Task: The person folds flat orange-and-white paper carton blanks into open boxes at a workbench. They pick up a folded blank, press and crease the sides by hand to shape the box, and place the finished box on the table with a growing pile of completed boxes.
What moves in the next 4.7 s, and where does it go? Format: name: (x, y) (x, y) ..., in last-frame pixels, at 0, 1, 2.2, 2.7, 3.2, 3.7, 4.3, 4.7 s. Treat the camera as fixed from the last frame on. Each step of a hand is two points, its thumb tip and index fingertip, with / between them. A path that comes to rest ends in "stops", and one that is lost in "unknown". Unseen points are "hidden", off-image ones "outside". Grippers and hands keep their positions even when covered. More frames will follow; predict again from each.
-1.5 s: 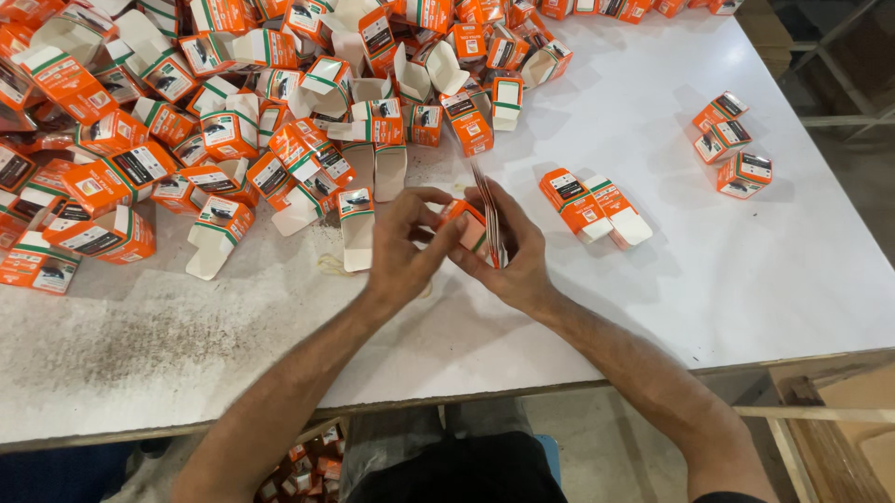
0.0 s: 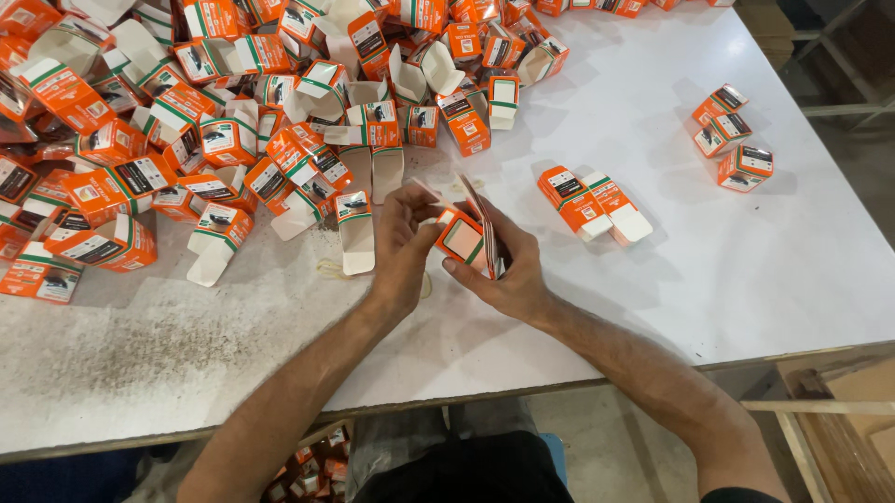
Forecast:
thin bundle of orange carton blanks: (488, 233) (500, 222) (497, 250) (508, 236) (490, 234) (482, 223) (493, 220) (493, 209)
left hand: (438, 219)/(428, 192) (455, 231)/(458, 216) (465, 238)/(463, 209) (449, 219)/(433, 207) (439, 224)/(439, 201) (438, 210)/(445, 217) (438, 220)/(443, 218) (450, 221)/(434, 220)
right hand: (453, 267)/(464, 209) (476, 238)/(466, 212) (469, 255)/(453, 240) (497, 217)/(464, 197) (474, 246)/(451, 222) (451, 262)/(460, 207) (470, 240)/(461, 217) (462, 247)/(478, 196)

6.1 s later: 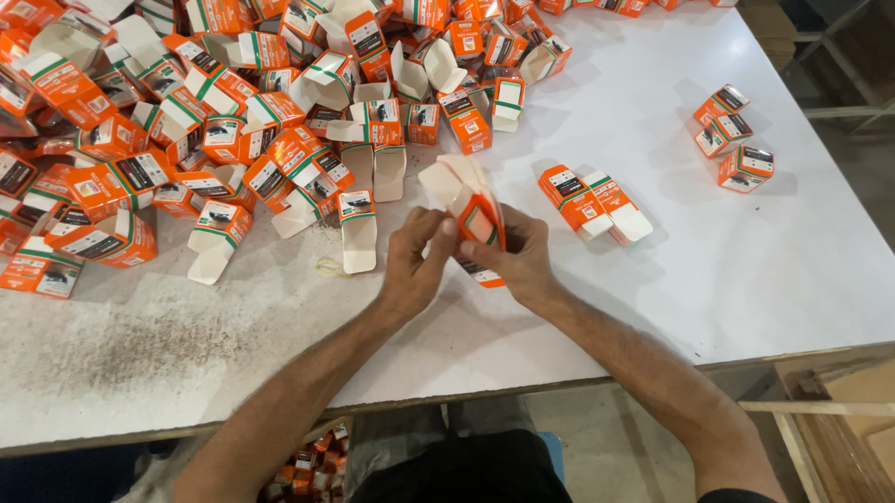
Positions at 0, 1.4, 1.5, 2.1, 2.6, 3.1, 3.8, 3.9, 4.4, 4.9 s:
orange-and-white carton: hidden hidden (460, 209) (453, 214) (464, 232) (468, 229) hidden hidden hidden hidden
thin bundle of orange carton blanks: (489, 235) (498, 207) (488, 229) (491, 224) (491, 225) (497, 222) hidden hidden hidden hidden
left hand: (453, 217)/(456, 217) (411, 196)/(396, 170) (446, 217)/(434, 179) (453, 227)/(439, 189) (440, 217)/(430, 187) (443, 217)/(448, 216) (459, 230)/(447, 185) (457, 233)/(452, 206) (440, 217)/(435, 205) (441, 214)/(453, 231)
right hand: (463, 248)/(460, 213) (478, 230)/(479, 182) (475, 244)/(452, 210) (472, 239)/(464, 217) (457, 254)/(464, 211) (479, 233)/(469, 218) (473, 244)/(453, 214) (465, 243)/(443, 238) (491, 220)/(455, 214) (453, 253)/(469, 193)

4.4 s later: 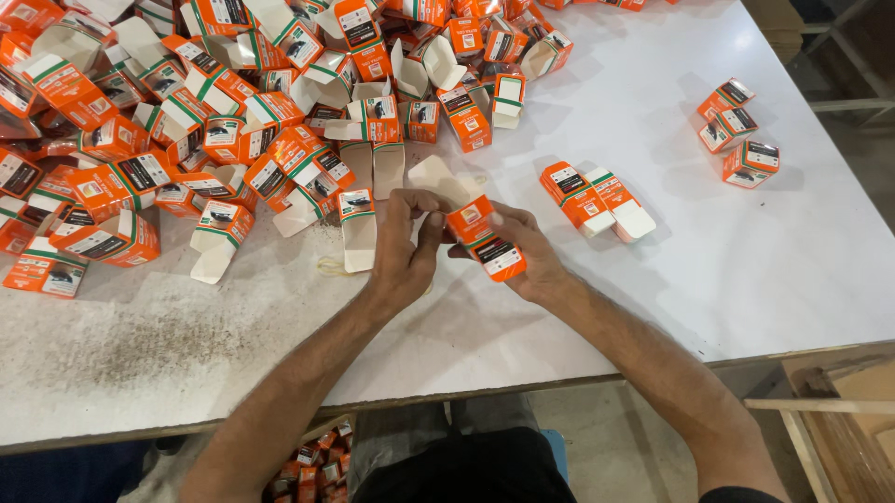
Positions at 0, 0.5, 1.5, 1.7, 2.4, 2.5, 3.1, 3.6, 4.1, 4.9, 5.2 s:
orange-and-white carton: (482, 236) (474, 233) (473, 233) (410, 169) hidden hidden hidden hidden hidden hidden hidden
thick stack of orange carton blanks: (597, 200) (597, 200) (597, 200) (597, 200) (492, 198) (489, 204) (528, 181) (510, 212) (469, 212) (489, 230) (510, 223)
orange-and-white carton: hidden hidden hidden hidden hidden hidden hidden hidden hidden (453, 215) (476, 212)
left hand: (442, 215)/(437, 203) (442, 212)/(455, 229) (458, 225)/(450, 228) (398, 185)/(385, 175) (483, 230)/(470, 209) (471, 229)/(468, 209) (493, 251)/(503, 264) (454, 233)/(448, 206) (462, 229)/(454, 204) (482, 236)/(419, 174) (460, 230)/(462, 190)
right hand: (493, 217)/(457, 212) (455, 251)/(470, 190) (454, 253)/(469, 190) (454, 252)/(501, 154) (493, 211)/(473, 189) (472, 233)/(464, 194) (551, 155)/(530, 154) (524, 173)/(501, 171) (530, 167)/(462, 223) (449, 265)/(452, 240) (478, 242)/(468, 210)

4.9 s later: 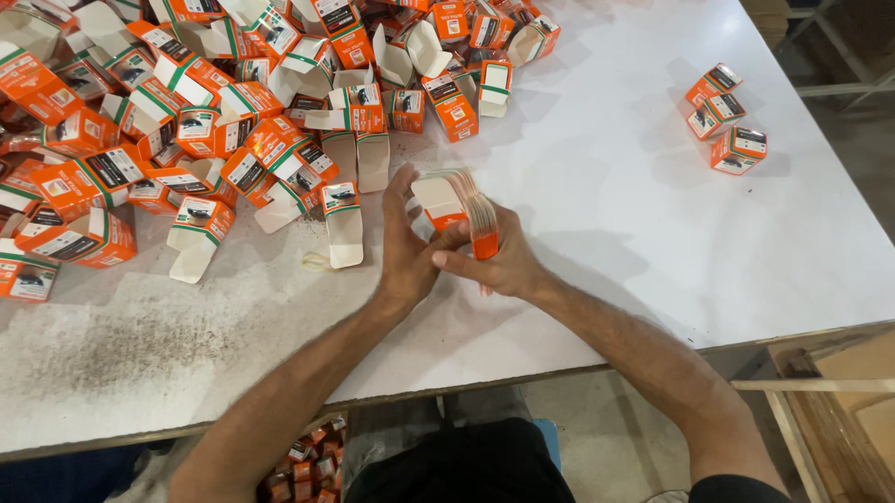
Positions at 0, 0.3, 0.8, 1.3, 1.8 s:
thick stack of orange carton blanks: (478, 221) (499, 213) stops
orange-and-white carton: (442, 207) (464, 203) (455, 213) (451, 229) (456, 214)
left hand: (472, 227)/(406, 165) (449, 222)/(450, 181) (446, 217)/(441, 188) (430, 213)/(408, 178) (430, 209)/(432, 204)
right hand: (439, 258)/(441, 232) (467, 233)/(456, 201) (475, 234)/(459, 180) (448, 261)/(469, 184) (471, 231)/(463, 185)

